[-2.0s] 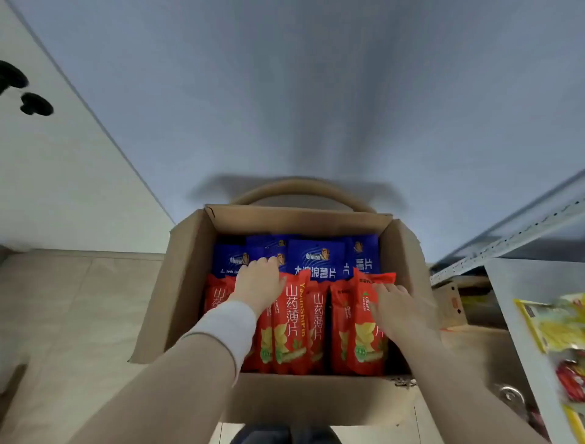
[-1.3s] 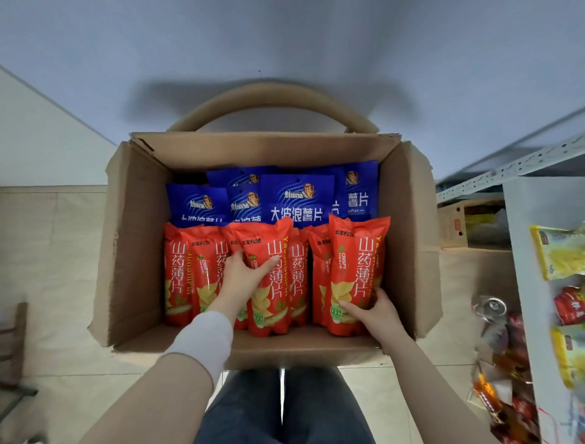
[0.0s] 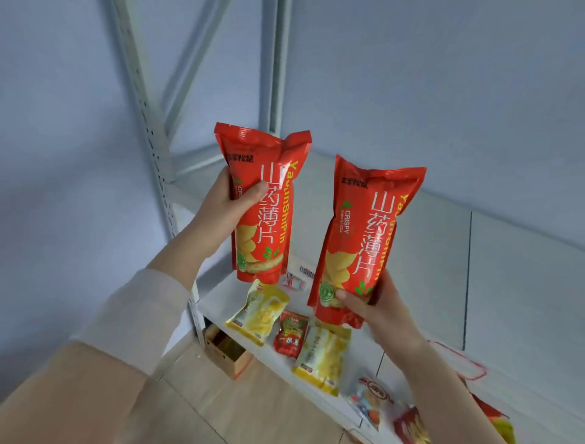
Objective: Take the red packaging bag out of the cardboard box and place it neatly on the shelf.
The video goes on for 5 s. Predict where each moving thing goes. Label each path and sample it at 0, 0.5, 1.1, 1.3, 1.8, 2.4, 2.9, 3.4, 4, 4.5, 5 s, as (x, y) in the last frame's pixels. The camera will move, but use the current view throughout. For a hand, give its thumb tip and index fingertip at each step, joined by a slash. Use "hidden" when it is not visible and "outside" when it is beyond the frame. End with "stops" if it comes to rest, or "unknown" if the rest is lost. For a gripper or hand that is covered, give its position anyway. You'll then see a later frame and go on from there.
red yam chip bag: (261, 203) (295, 122) (293, 108) stops
red yam chip bag: (361, 242) (346, 143) (326, 119) stops
left hand: (276, 184)/(264, 165) (301, 114)/(297, 107) (298, 103)/(295, 100) (298, 106)/(296, 99) (286, 111)/(279, 106) (175, 210)/(173, 195) outside outside outside outside outside
right hand: (334, 293)/(352, 262) (327, 178)/(346, 164) (311, 148)/(328, 137) (311, 148)/(329, 138) (319, 150)/(336, 142) (236, 209)/(236, 189) outside outside outside outside outside

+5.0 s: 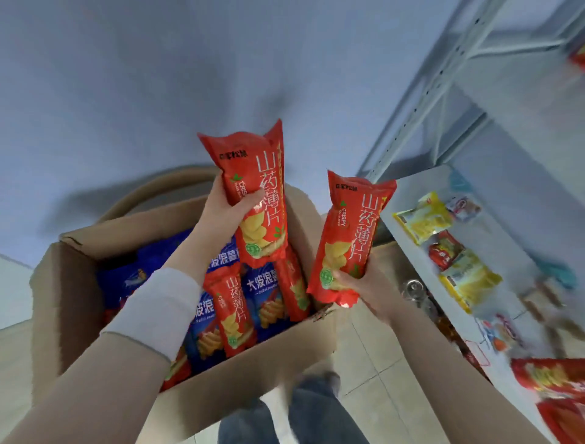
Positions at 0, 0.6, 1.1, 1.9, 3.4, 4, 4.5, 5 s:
red yam chip bag: (255, 195) outside outside outside hidden hidden hidden hidden
red yam chip bag: (349, 239) outside outside outside hidden hidden hidden hidden
red yam chip bag: (292, 284) (292, 284) (292, 284) (292, 284) (292, 284) (292, 284) (288, 277) (277, 280)
left hand: (265, 190)/(248, 169) outside outside outside (300, 225)/(291, 207) (225, 342)/(211, 329) (239, 288)/(211, 290) (237, 287)/(214, 287)
right hand: (324, 269)/(342, 243) outside outside outside (362, 227)/(352, 206) (287, 314)/(298, 293) (293, 287)/(298, 272) (273, 296)/(294, 267)

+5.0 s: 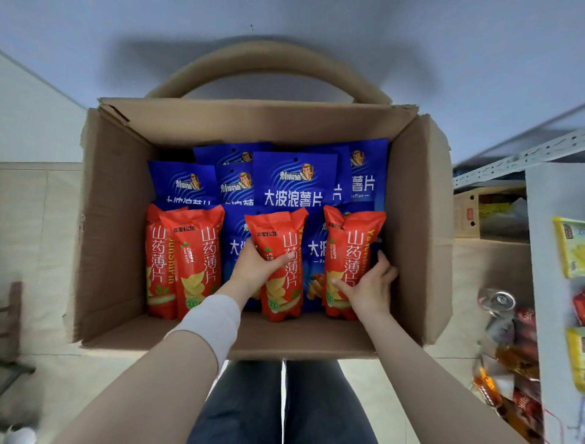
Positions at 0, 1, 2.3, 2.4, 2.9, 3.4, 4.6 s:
red yam chip bag: (279, 264) outside outside outside outside hidden hidden
red yam chip bag: (349, 260) outside hidden hidden hidden hidden hidden
red yam chip bag: (160, 263) hidden hidden hidden hidden hidden (148, 257)
right hand: (335, 279)/(377, 251) outside outside outside outside unknown

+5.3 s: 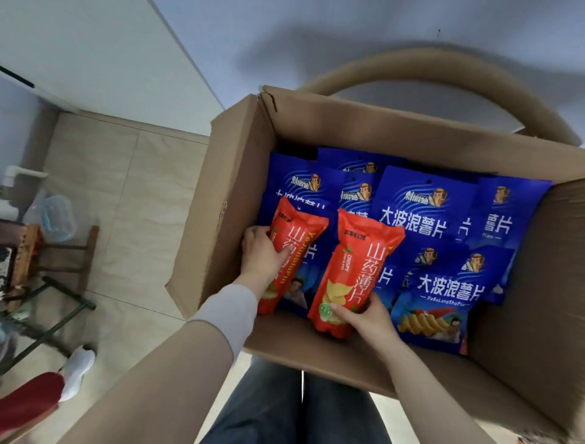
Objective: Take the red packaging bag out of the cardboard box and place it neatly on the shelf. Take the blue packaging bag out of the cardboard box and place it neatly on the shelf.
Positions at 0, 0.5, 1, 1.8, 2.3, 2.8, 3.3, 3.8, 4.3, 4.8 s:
red yam chip bag: (288, 249) (312, 254) hidden hidden hidden hidden hidden hidden hidden hidden
red yam chip bag: (354, 273) (436, 296) hidden hidden hidden hidden hidden hidden hidden hidden
left hand: (291, 245)/(266, 224) (330, 264)/(305, 222) unknown
right hand: (328, 305)/(351, 285) (384, 326)/(414, 299) outside unknown

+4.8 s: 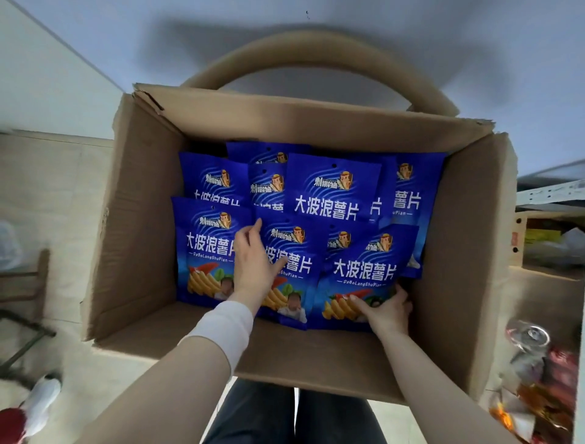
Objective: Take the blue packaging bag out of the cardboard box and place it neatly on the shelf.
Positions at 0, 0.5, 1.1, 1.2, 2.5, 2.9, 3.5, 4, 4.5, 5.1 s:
left hand: (285, 253)/(256, 218) (278, 226)/(268, 217) (281, 259)/(270, 244) (279, 267)/(270, 255) unknown
right hand: (350, 297)/(393, 284) (355, 294)/(390, 293) (354, 305)/(371, 290) (355, 305)/(370, 289) unknown

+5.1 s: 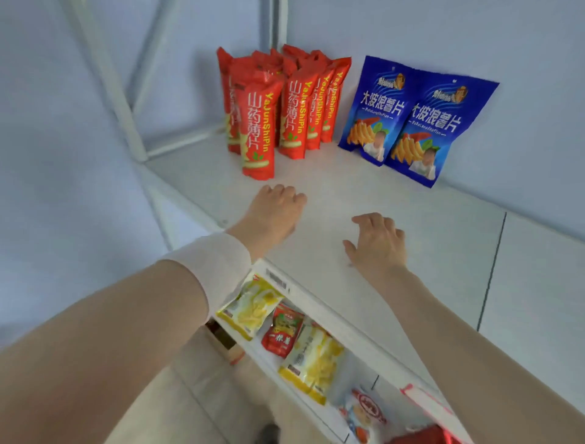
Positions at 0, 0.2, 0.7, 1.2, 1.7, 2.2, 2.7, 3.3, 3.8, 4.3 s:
blue potato chip bag: outside outside outside outside outside outside outside outside (309, 202) (368, 118)
blue potato chip bag: hidden hidden outside outside outside outside outside outside (445, 251) (438, 142)
left hand: (290, 208)/(299, 190) (178, 260)/(190, 237) outside outside outside outside outside outside (283, 213)/(278, 194) (352, 126)/(348, 115)
right hand: (346, 234)/(354, 212) (250, 268)/(258, 236) outside outside outside outside outside outside (431, 298)/(437, 316) (424, 175)/(426, 178)

